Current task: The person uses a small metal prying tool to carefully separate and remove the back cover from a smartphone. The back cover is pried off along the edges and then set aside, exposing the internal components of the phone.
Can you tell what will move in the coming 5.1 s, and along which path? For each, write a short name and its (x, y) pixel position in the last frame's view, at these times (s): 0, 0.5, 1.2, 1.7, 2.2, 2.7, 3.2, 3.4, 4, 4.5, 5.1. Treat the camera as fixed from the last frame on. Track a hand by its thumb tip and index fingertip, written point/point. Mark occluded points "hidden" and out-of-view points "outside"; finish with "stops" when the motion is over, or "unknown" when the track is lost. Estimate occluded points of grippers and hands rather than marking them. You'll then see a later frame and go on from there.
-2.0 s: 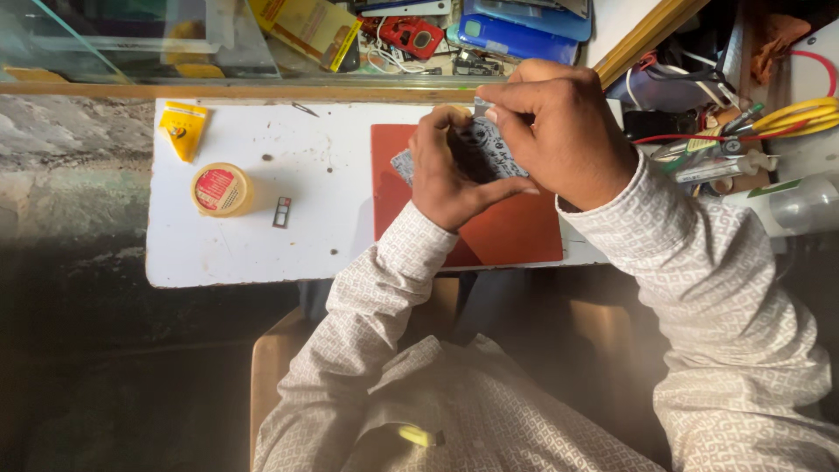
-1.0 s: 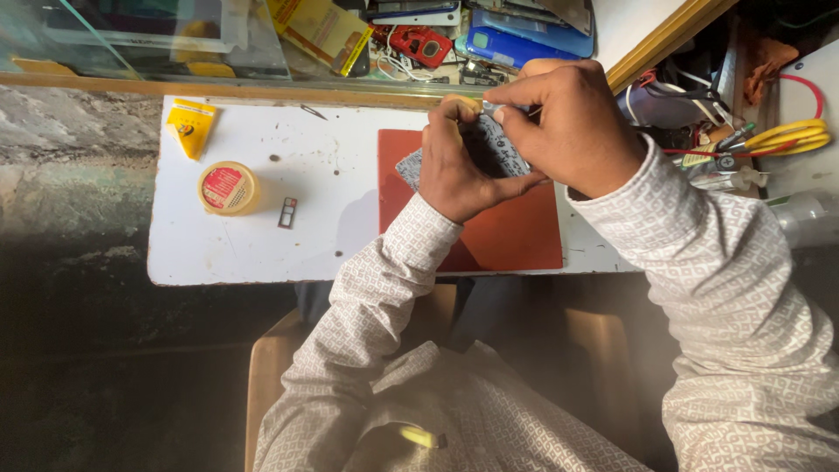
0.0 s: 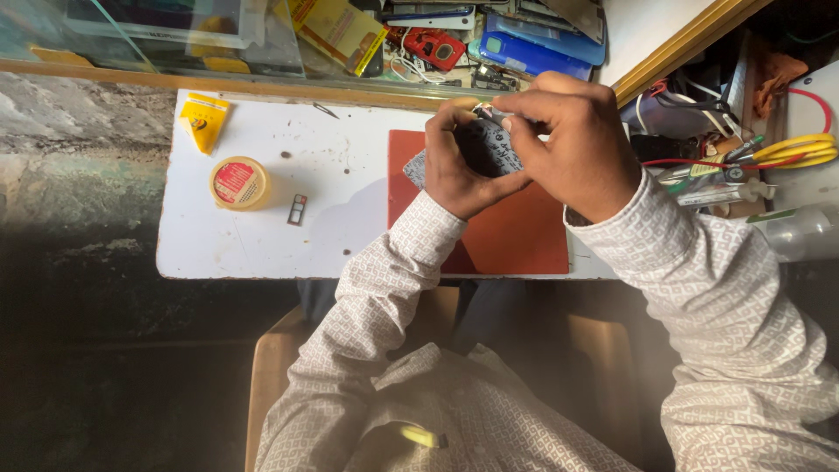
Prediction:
smartphone with patterned grey back cover: (477, 151) (469, 153) (461, 141) (475, 149) (485, 153) (478, 148) (478, 143) (481, 141) (479, 155) stops
left hand: (532, 169)/(462, 114) (530, 178)/(456, 122) (512, 162)/(440, 117) (530, 168)/(473, 109) (520, 181)/(482, 123) (514, 182)/(471, 118) (522, 173)/(479, 113) (522, 173)/(479, 114) (493, 111)/(510, 108) (487, 104)/(504, 96) (492, 108)/(509, 100)
right hand: (510, 118)/(501, 101) (501, 122)/(488, 106) (500, 123)/(493, 102) (508, 133)/(497, 111) (535, 136)/(526, 132) (522, 136)/(505, 132) (519, 119)/(508, 120) (521, 117)/(507, 118) (518, 121)/(508, 120) (500, 117)/(483, 113) (503, 118)/(488, 114)

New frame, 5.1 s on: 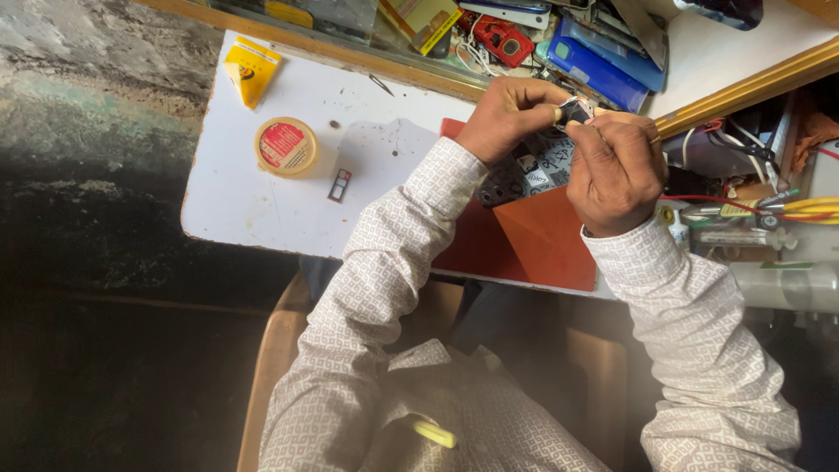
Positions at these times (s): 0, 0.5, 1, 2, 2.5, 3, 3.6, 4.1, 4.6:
smartphone with patterned grey back cover: (534, 159) (541, 158) (543, 158) (551, 138) (546, 134) (547, 137) (549, 138) stops
small flat metal prying tool: hidden hidden hidden (667, 120) (641, 118) (614, 105) (590, 111) (587, 121) (597, 131)
left hand: (556, 113)/(575, 109) (554, 125)/(587, 110) (554, 124)/(589, 111) (576, 172)/(547, 94) (566, 172)/(539, 97) (567, 170)/(538, 95) (567, 174)/(541, 100) (565, 179)/(543, 110) (567, 178)/(545, 108)
right hand: (582, 127)/(573, 122) (601, 133)/(593, 126) (603, 133)/(596, 128) (645, 118)/(666, 109) (614, 121)/(604, 114) (606, 112)/(603, 100) (602, 112)/(599, 99) (601, 125)/(587, 111) (609, 126)/(598, 117)

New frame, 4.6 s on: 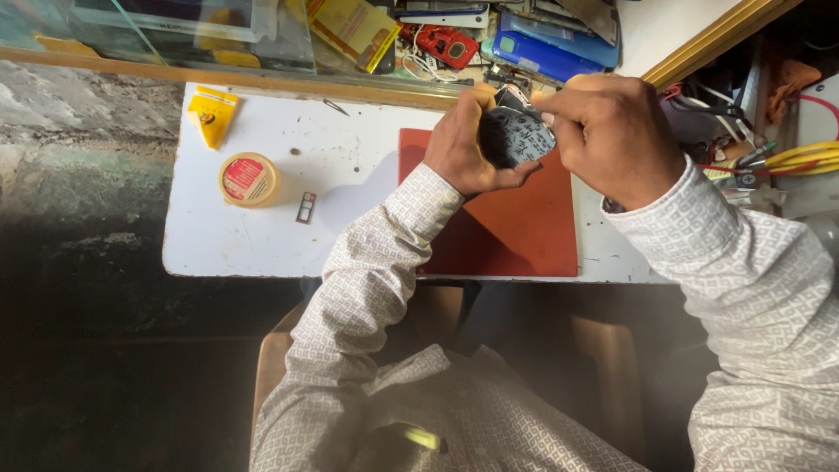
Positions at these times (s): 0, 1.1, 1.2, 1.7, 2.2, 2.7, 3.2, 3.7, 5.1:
smartphone with patterned grey back cover: (505, 136) (511, 149) (510, 149) (500, 134) (485, 170) (471, 184) (475, 184) stops
small flat metal prying tool: (545, 117) (536, 124) (536, 125) (553, 130) (544, 169) hidden hidden hidden (510, 178)
left hand: (533, 167)/(495, 102) (531, 159)/(521, 117) (528, 161)/(519, 118) (521, 154)/(495, 108) (461, 133)/(444, 141) (434, 161)/(423, 162) (460, 193)/(425, 169) (458, 192)/(429, 179) (470, 186)/(467, 175)
right hand: (555, 109)/(543, 103) (549, 121)/(543, 107) (549, 119)/(541, 107) (568, 131)/(558, 122) (547, 175)/(548, 170) (520, 184)/(528, 182) (517, 181)/(525, 177) (511, 172)/(522, 170) (513, 173)/(526, 171)

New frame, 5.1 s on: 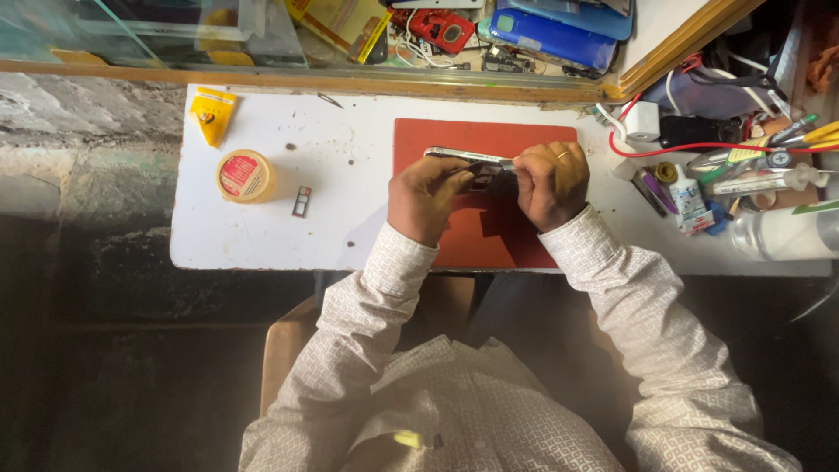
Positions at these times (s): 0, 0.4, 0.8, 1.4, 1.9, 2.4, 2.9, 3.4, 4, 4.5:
small flat metal prying tool: (509, 165) (509, 169) (559, 156) (559, 138) (564, 139) (545, 136) (536, 174) (534, 174) (531, 174) hidden
left hand: (469, 175)/(466, 163) (463, 189)/(467, 183) (483, 201)/(471, 179) (497, 197)/(488, 180) (485, 194)/(487, 190) (517, 190)/(506, 152) (509, 189)/(499, 153) (510, 189)/(499, 154) (509, 192)/(497, 151) (517, 186)/(500, 145)
right hand: (513, 159)/(525, 157) (514, 162)/(524, 159) (553, 152)/(557, 146) (556, 141)/(559, 140) (561, 143)/(561, 140) (548, 142)/(547, 139) (551, 177)/(546, 166) (548, 182)/(535, 172) (540, 173)/(534, 166) (562, 195)/(544, 175)

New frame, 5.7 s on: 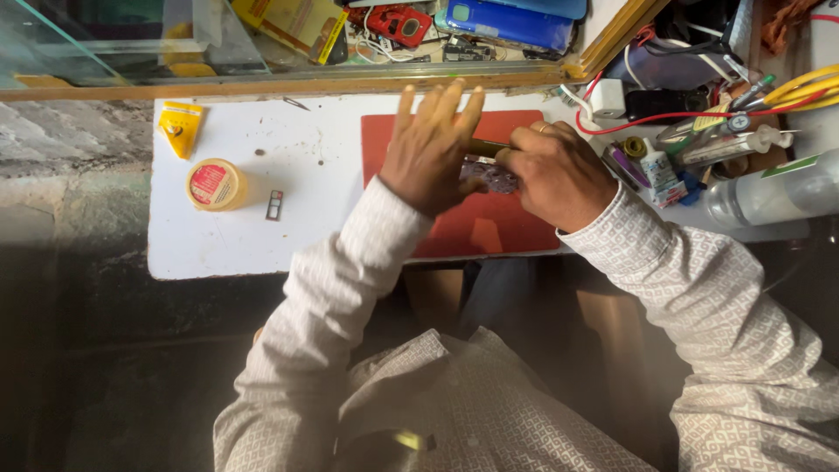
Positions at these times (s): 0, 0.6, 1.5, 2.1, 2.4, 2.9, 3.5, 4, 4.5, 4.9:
smartphone with patterned grey back cover: (461, 163) (456, 162) (455, 163) (455, 165) (457, 164) (455, 166) (456, 165) (454, 149) (442, 128) (443, 130)
small flat metal prying tool: hidden hidden (511, 161) (512, 161) (512, 161) (514, 161) (516, 161) (557, 175) (531, 190) (507, 189)
left hand: (482, 179)/(473, 94) (484, 171)/(481, 159) (507, 186)/(486, 159) (500, 180)/(485, 159) (503, 184)/(486, 160) (501, 186)/(485, 160) (482, 171)/(481, 158) (474, 143)/(471, 137) (414, 109)/(406, 87) (417, 116)/(402, 85)
right hand: (513, 174)/(500, 165) (530, 153)/(508, 150) (535, 162)/(517, 151) (526, 170)/(520, 174) (530, 158)/(513, 156) (533, 162)/(525, 166) (533, 166)/(523, 153) (562, 179)/(566, 169) (527, 192)/(522, 173) (509, 192)/(509, 181)

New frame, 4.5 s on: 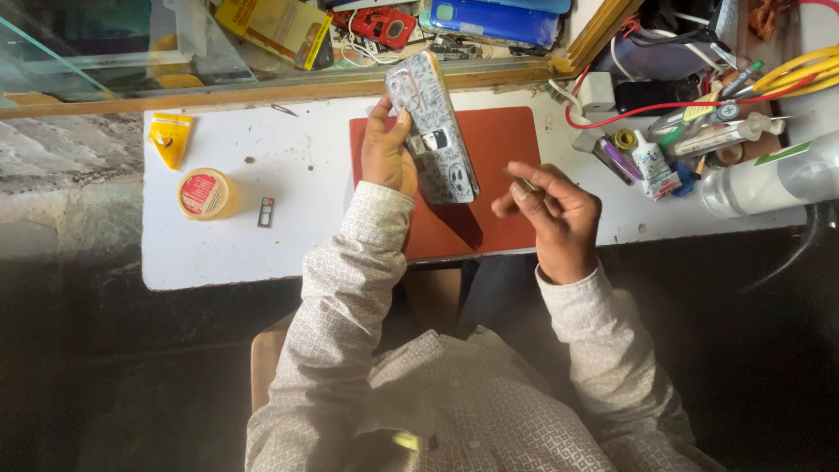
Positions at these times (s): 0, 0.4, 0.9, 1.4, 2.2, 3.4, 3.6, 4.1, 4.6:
smartphone with patterned grey back cover: (433, 128) (434, 130) (437, 134) (440, 140) (435, 138) (439, 144) stops
small flat metal prying tool: (522, 186) (498, 186) (496, 180) (493, 167) (483, 170) (474, 160) (487, 154) (473, 146) (487, 147)
left hand: (404, 110)/(395, 88) (408, 117)/(391, 87) (414, 121)/(394, 87) (422, 128)/(382, 83) (469, 170)/(378, 76) (481, 183)/(383, 93) (481, 187)/(383, 98) (482, 190)/(386, 96) (475, 172)/(387, 95)
right hand: (517, 189)/(512, 170) (500, 189)/(500, 178) (490, 183)/(494, 174) (487, 170)/(488, 159) (484, 175)/(483, 159) (478, 165)/(478, 150) (480, 159)/(483, 147) (471, 152)/(478, 134) (477, 148)/(485, 135)

